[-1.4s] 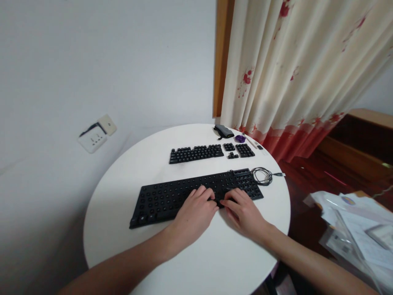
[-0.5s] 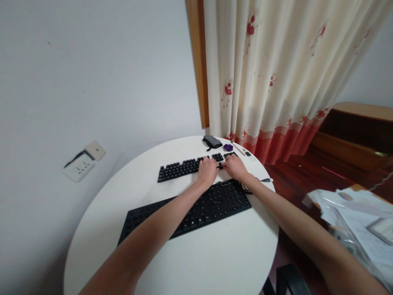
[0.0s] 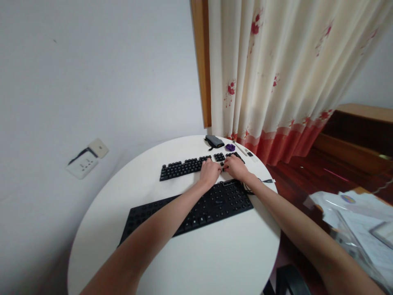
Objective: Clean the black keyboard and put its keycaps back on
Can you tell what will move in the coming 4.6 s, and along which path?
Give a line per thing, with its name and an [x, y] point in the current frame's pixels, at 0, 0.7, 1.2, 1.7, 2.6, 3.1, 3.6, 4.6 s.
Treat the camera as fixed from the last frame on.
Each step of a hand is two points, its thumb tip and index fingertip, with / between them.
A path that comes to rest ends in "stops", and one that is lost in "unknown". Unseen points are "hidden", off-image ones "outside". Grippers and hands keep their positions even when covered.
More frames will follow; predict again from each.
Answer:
small black arrow keycap: [220, 170] [216, 212] [217, 216] [218, 216] [218, 219] hidden hidden hidden
small black arrow keycap: [223, 170] [224, 208] [223, 214] [222, 216] [222, 217] [222, 217] hidden hidden
left hand: [220, 170]/[222, 172] [218, 213]/[220, 212] [220, 216]/[221, 218] [221, 216]/[221, 220] [219, 220]/[220, 222] [212, 218]/[221, 218] [212, 216]/[222, 215] [222, 163]/[224, 164]
right hand: [225, 169]/[224, 170] [225, 210]/[223, 210] [225, 215]/[222, 215] [226, 217]/[221, 220] [228, 219]/[221, 218] [232, 218]/[221, 216] [232, 215]/[222, 214] [227, 167]/[225, 167]

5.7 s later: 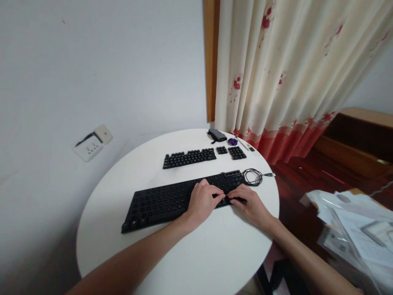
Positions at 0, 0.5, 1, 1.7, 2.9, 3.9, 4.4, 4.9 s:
left hand: [225, 195]/[225, 194] [225, 195]/[226, 195] [224, 195]/[225, 195] [224, 195]/[225, 196] [217, 197]/[226, 197] [217, 196]/[220, 204] [218, 197]/[220, 205] [217, 170]/[221, 167]
right hand: [231, 199]/[227, 199] [231, 200]/[226, 202] [231, 200]/[226, 202] [233, 201]/[226, 202] [241, 202]/[227, 200] [239, 207]/[224, 202] [239, 204]/[227, 201] [253, 178]/[246, 173]

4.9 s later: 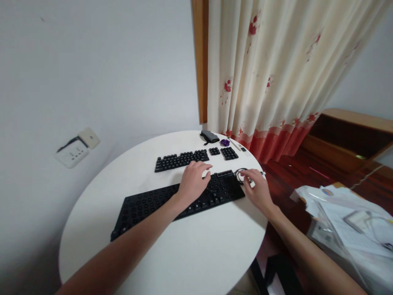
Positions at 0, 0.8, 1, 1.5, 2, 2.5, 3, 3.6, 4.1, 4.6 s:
wide black keycap: [228, 159] [229, 158] [229, 159] [229, 182] [229, 194] [232, 195] [232, 196] [232, 196] [232, 197] hidden
small black keycap: [233, 158] [234, 159] [234, 160] [242, 172] [239, 186] [240, 188] [237, 192] stops
left hand: [209, 172]/[214, 168] [228, 159]/[229, 159] [228, 160]/[229, 160] [229, 182]/[230, 180] [231, 195]/[233, 194] [232, 197]/[235, 196] [233, 197]/[233, 199] stops
right hand: [245, 178]/[237, 173] [236, 160]/[233, 160] [236, 161]/[234, 162] [241, 171]/[240, 170] [239, 188]/[239, 187] [241, 189]/[240, 188] [240, 194]/[237, 196] stops

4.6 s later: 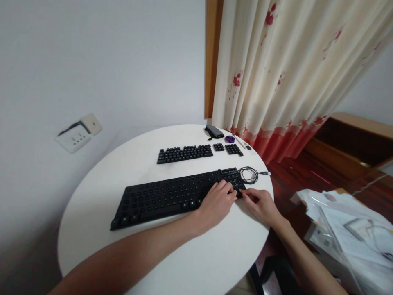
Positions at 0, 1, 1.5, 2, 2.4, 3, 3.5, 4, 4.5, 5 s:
long black keycap: [241, 153] [241, 153] [241, 153] [241, 153] [241, 153] [243, 153] [246, 184] [245, 188] stops
right hand: [243, 195]/[239, 194] [243, 195]/[241, 198] [249, 195]/[242, 190] [250, 191]/[243, 189] [246, 154]/[244, 152] [246, 155]/[244, 153] [246, 185]/[246, 182] [246, 188]/[245, 186] [244, 190]/[241, 190] [247, 189]/[244, 191]

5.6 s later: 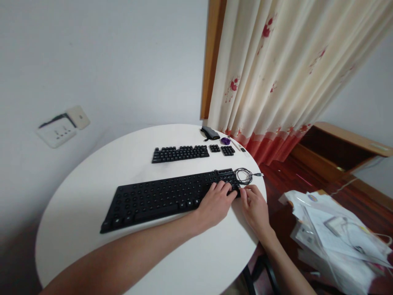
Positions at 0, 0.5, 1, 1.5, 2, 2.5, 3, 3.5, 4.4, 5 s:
black keyboard: [176, 197] [176, 197] [176, 197] [176, 197] [176, 197] [176, 197] [176, 197] [176, 197] [185, 196] [193, 195]
left hand: [230, 198]/[236, 195] [228, 195]/[231, 195] [229, 196]/[231, 196] [229, 196]/[232, 197] [229, 198]/[231, 198] [229, 197]/[231, 199] [229, 197]/[229, 200] [229, 198]/[231, 199] [116, 180]/[124, 177] [141, 174]/[143, 166]
right hand: [242, 190]/[239, 196] [251, 192]/[244, 187] [250, 195]/[240, 189] [246, 197]/[236, 195] [245, 199]/[236, 194] [247, 198]/[238, 194] [248, 197]/[240, 190] [248, 196]/[240, 187] [236, 196]/[235, 186] [242, 192]/[243, 182]

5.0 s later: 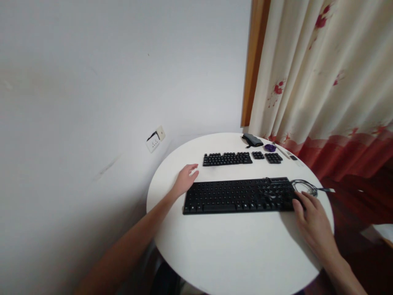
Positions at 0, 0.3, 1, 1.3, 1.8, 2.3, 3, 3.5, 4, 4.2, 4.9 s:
wide black shift keycap: [206, 164] [206, 164] [207, 166] [206, 169] [204, 168] [203, 171] [202, 170] [191, 180] [190, 202] stops
small black letter keycap: [210, 164] [210, 164] [210, 164] [210, 164] [210, 165] [211, 171] [211, 185] [210, 187] [203, 196] [202, 196] [201, 200]
left hand: [198, 171]/[199, 166] [204, 162]/[205, 160] [206, 167]/[207, 166] [205, 169]/[206, 169] [204, 170]/[206, 169] [202, 172]/[205, 171] [202, 172]/[203, 170] [188, 182]/[191, 180] [188, 201]/[191, 201] [188, 202]/[192, 201] [182, 206]/[195, 202]
right hand: [294, 201]/[294, 192] [296, 202]/[296, 194] [284, 194]/[280, 188] [228, 171]/[224, 168] [213, 166]/[212, 167] [212, 172]/[212, 172] [213, 186]/[211, 186] [212, 188]/[210, 188] [205, 196]/[202, 196] [205, 198]/[202, 197] [203, 201]/[200, 200]

